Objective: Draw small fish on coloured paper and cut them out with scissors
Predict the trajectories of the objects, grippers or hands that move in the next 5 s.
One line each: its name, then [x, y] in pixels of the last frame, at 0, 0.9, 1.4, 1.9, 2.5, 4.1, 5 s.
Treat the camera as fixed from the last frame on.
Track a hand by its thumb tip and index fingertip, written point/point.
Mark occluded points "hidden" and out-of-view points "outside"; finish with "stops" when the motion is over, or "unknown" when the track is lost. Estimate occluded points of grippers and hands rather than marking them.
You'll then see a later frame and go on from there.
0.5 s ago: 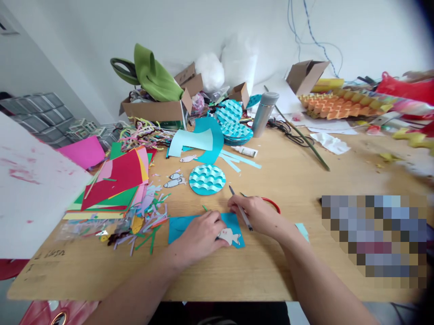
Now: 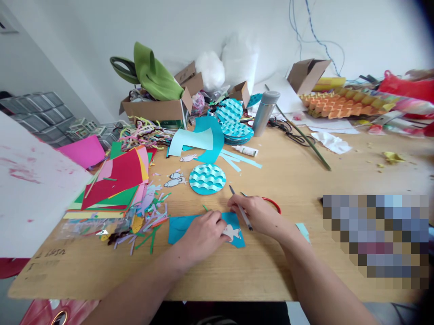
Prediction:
grey pen: [240, 208] [240, 207] [241, 207] [241, 207] [240, 206] [161, 174] [211, 211]
small white paper fish with black outline: [172, 183] [172, 183] [172, 183] [172, 183] [172, 183] [167, 184] [207, 220]
left hand: [229, 237]/[224, 232] [226, 233]/[221, 232] [220, 232]/[226, 236] [219, 234]/[227, 238] [218, 234]/[226, 237] [233, 242]/[228, 244] [237, 258]/[226, 237]
right hand: [237, 210]/[232, 211] [236, 209]/[231, 211] [235, 209]/[231, 210] [235, 209]/[231, 210] [237, 209]/[231, 211] [171, 183]/[159, 182] [208, 211]/[202, 215]

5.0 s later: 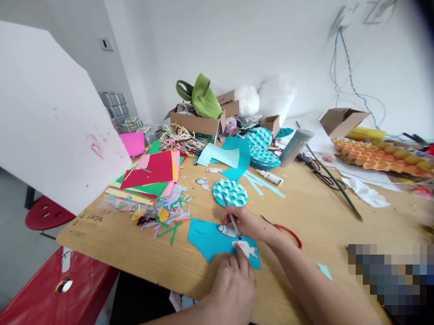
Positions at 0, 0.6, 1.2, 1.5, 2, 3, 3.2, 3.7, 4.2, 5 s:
grey pen: [233, 223] [262, 226] [238, 213] [244, 229] [247, 237] [242, 235] [243, 236] [248, 231] [245, 233] [273, 237]
right hand: [230, 222]/[224, 224] [253, 224]/[248, 226] [236, 214]/[229, 215] [239, 229]/[234, 230] [239, 240]/[238, 241] [235, 238]/[232, 239] [235, 237]/[233, 240] [237, 231]/[237, 232] [234, 236]/[230, 229] [261, 232]/[254, 229]

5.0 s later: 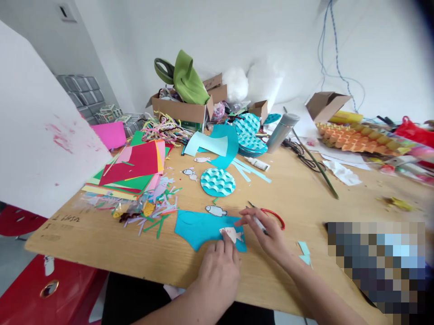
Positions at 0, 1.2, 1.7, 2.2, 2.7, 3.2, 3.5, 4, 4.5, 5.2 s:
grey pen: [258, 222] [255, 211] [261, 211] [260, 212] [259, 213] [260, 212] [244, 218] [239, 218] [239, 218] [250, 214]
left hand: [232, 258]/[231, 238] [237, 257]/[235, 239] stops
right hand: [246, 218]/[240, 216] [247, 204]/[239, 213] [251, 204]/[246, 213] [250, 206]/[245, 214] [250, 206]/[244, 214] [250, 206]/[244, 215] [234, 214]/[232, 226] [229, 215]/[229, 227] [230, 214]/[231, 227] [240, 210]/[242, 223]

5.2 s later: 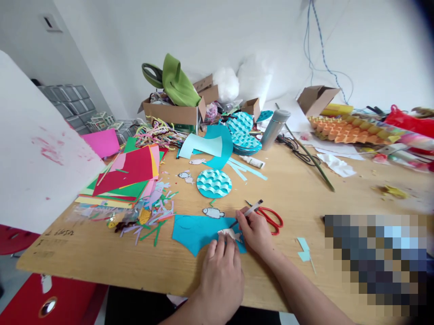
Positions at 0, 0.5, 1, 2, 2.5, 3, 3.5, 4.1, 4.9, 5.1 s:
grey pen: [246, 214] [250, 218] [255, 222] [257, 225] [257, 223] [259, 222] [260, 221] [271, 236] [271, 240] [270, 241]
left hand: [238, 261]/[235, 241] [237, 260]/[235, 239] [236, 260]/[234, 239] [237, 261]/[238, 238] [239, 259]/[239, 238] [239, 258]/[239, 237] [239, 256]/[240, 238] [236, 253]/[240, 237] [234, 251]/[241, 237] [233, 249]/[242, 237]
right hand: [236, 211]/[239, 224] [236, 219]/[239, 225] [238, 219]/[242, 226] [242, 223]/[245, 232] [243, 222]/[246, 230] [247, 219]/[250, 230] [247, 221]/[251, 230] [248, 226]/[257, 237] [249, 229]/[258, 241] [249, 231]/[257, 243]

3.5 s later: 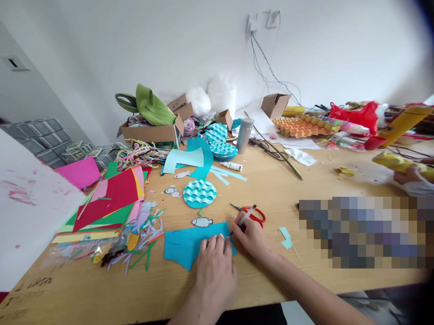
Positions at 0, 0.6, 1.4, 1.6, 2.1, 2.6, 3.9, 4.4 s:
grey pen: [243, 220] [253, 232] [254, 236] [254, 238] [252, 240] [251, 240] [249, 248] [241, 258]
left hand: [231, 260]/[230, 242] [228, 257]/[229, 240] [225, 256]/[230, 241] [224, 254]/[231, 240] [222, 251]/[231, 240] [223, 241]/[229, 246] [216, 243]/[228, 247] [216, 245]/[227, 246]
right hand: [232, 223]/[237, 231] [233, 228]/[243, 237] [234, 230]/[245, 241] [234, 232]/[244, 242] [233, 235]/[242, 245] [233, 234]/[243, 245] [231, 246]/[234, 253] [226, 255]/[221, 256]

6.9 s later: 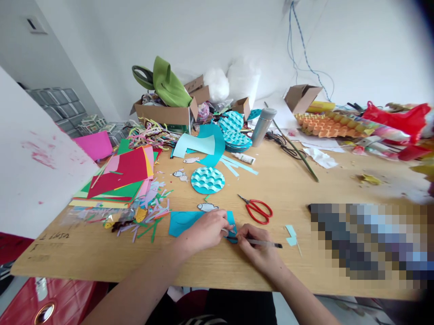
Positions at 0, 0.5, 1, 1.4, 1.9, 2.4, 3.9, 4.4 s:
grey pen: [255, 242] [256, 236] [256, 233] [256, 232] [256, 241] [260, 239] [263, 237] [270, 234]
left hand: [228, 231]/[232, 235] [225, 231]/[231, 234] [225, 231]/[232, 232] [224, 231]/[231, 232] [225, 230]/[231, 233] [227, 235]/[231, 233] [228, 239]/[233, 235] [232, 246]/[234, 235]
right hand: [239, 236]/[241, 245] [240, 231]/[243, 241] [240, 229]/[243, 235] [240, 227]/[244, 234] [241, 231]/[243, 241] [245, 232]/[247, 241] [249, 231]/[250, 239] [251, 222]/[252, 230]

